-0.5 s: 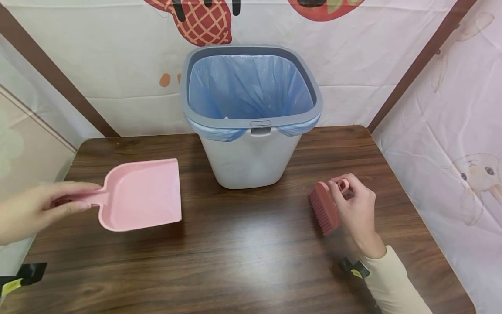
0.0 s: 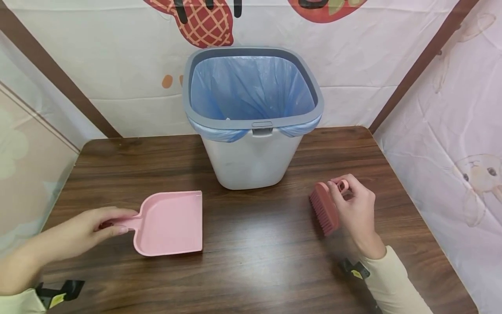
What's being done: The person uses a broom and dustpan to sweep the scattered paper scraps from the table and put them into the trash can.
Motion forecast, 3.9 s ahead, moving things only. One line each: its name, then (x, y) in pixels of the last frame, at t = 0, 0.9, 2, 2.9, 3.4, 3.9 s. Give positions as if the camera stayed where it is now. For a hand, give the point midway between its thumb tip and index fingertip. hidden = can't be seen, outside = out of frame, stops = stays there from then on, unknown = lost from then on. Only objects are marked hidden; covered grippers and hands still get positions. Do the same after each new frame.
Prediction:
pink dustpan: (169, 224) (208, 233) (238, 228) (241, 229) (241, 228) hidden
small pink hand broom: (326, 205) (325, 205) (315, 203) (257, 220) (253, 225) hidden
left hand: (121, 223) (168, 231) (202, 226) (207, 226) (207, 227) unknown
right hand: (321, 183) (320, 183) (306, 191) (255, 245) (253, 262) unknown

